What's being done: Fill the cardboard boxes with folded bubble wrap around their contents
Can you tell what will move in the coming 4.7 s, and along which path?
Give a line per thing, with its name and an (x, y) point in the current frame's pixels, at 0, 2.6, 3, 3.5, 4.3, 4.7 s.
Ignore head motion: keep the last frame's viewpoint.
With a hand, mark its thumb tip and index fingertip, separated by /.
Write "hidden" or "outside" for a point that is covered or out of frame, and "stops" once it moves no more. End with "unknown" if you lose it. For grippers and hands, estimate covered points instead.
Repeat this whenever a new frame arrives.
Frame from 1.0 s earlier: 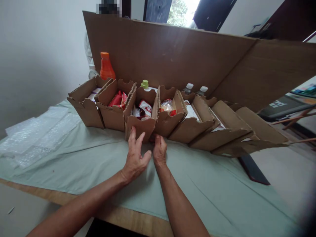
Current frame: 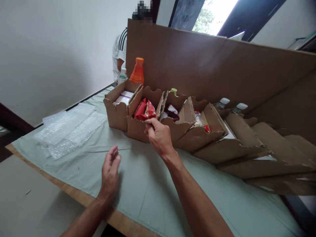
cardboard box with red snack bags: (145, 114) (203, 157) stops
long narrow bubble wrap sheet: hidden (113, 163) (170, 208) (168, 211) (133, 188) (133, 181)
left hand: (119, 154)/(118, 147) (139, 174)/(139, 177) (161, 210)/(163, 196) (140, 183)/(146, 180) (128, 169)/(137, 167) (133, 207)/(140, 191)
right hand: (146, 124)/(141, 125) (169, 231)/(173, 196) (196, 219)/(192, 203) (197, 224)/(190, 210) outside/(125, 224) (144, 192)/(141, 175)

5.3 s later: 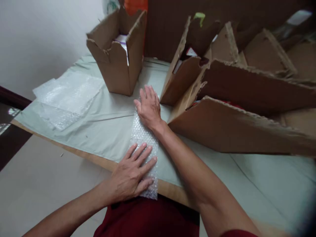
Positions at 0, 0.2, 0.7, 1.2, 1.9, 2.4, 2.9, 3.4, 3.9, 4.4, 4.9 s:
long narrow bubble wrap sheet: (146, 142) (144, 141) (145, 147) (145, 145) (146, 146) (149, 149) (150, 149) (149, 151) (151, 154) (146, 174) (163, 183)
left hand: (151, 178)/(156, 159) (129, 182)/(142, 168) (132, 187)/(144, 183) (131, 170)/(133, 156) (134, 177)/(139, 172) (137, 178)/(140, 172) (141, 170)/(142, 159) (142, 160)/(143, 152) (143, 160)/(145, 149) (147, 176)/(135, 148) (162, 183)/(151, 152)
right hand: (137, 102)/(139, 93) (159, 154)/(149, 142) (159, 190)/(149, 184) (156, 170)/(155, 158) (159, 175)/(154, 173) (156, 179)/(151, 176) (155, 178)/(153, 169) (156, 174)/(155, 162) (157, 172)/(157, 158) (167, 184)/(159, 171) (172, 193)/(175, 182)

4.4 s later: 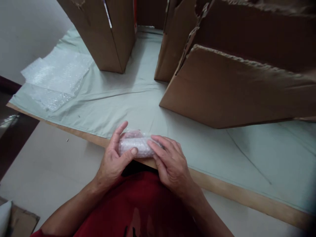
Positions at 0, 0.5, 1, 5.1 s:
cardboard box with red snack bags: (239, 69) (239, 69) (239, 69) (159, 97)
long narrow bubble wrap sheet: (136, 145) (152, 153) (157, 150) (173, 112)
left hand: (135, 146)/(126, 123) (151, 152)/(142, 126) (168, 161)/(167, 151) (140, 120)/(129, 99)
right hand: (157, 154)/(148, 141) (162, 162)/(164, 151) (167, 165)/(167, 157) (172, 126)/(172, 123)

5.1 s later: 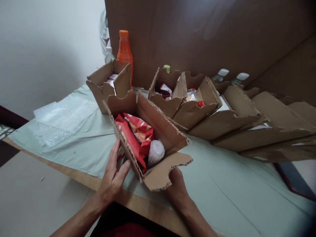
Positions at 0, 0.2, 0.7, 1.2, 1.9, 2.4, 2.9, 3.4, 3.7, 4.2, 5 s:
cardboard box with red snack bags: (144, 142) (141, 126) (128, 110) (135, 93) (136, 90) stops
cardboard box with purple and white tissue packs: (109, 80) (109, 80) (109, 80) (109, 80) (111, 91) (159, 214) (134, 156) (192, 134) (189, 132) (191, 130) (191, 130)
left hand: (128, 160)/(121, 141) (135, 164)/(129, 144) (118, 137)/(115, 138) (129, 118)/(122, 109) (102, 97)/(99, 99) (186, 151)/(174, 154) unknown
right hand: (156, 165)/(156, 162) (154, 158)/(151, 150) (147, 162)/(142, 143) (146, 164)/(141, 153) (147, 164)/(141, 158) (167, 165)/(162, 158) (152, 198)/(168, 166) (194, 161)/(197, 152) (196, 160)/(197, 155) (197, 158)/(198, 155) (199, 158)/(201, 154)

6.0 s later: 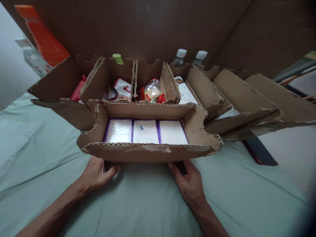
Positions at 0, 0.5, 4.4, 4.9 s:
cardboard box with purple and white tissue packs: (148, 134) (146, 137) (157, 149) (157, 149)
wide bubble wrap sheet: (15, 142) hidden hidden outside

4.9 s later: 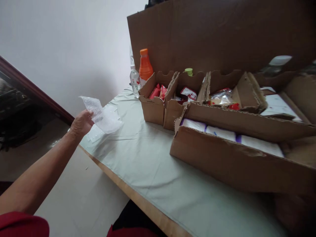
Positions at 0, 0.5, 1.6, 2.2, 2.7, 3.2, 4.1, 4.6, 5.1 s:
wide bubble wrap sheet: (101, 115) (109, 161) (196, 227) (199, 231) (209, 229) (206, 223) (157, 176) (156, 176) (155, 167)
left hand: (94, 108)/(92, 111) (99, 152)/(109, 151) (146, 196)/(153, 187) (152, 236)/(176, 220) (177, 203)/(170, 207) (170, 193)/(170, 181) (152, 146)/(155, 136) (141, 207)/(152, 197) (146, 180)/(147, 165)

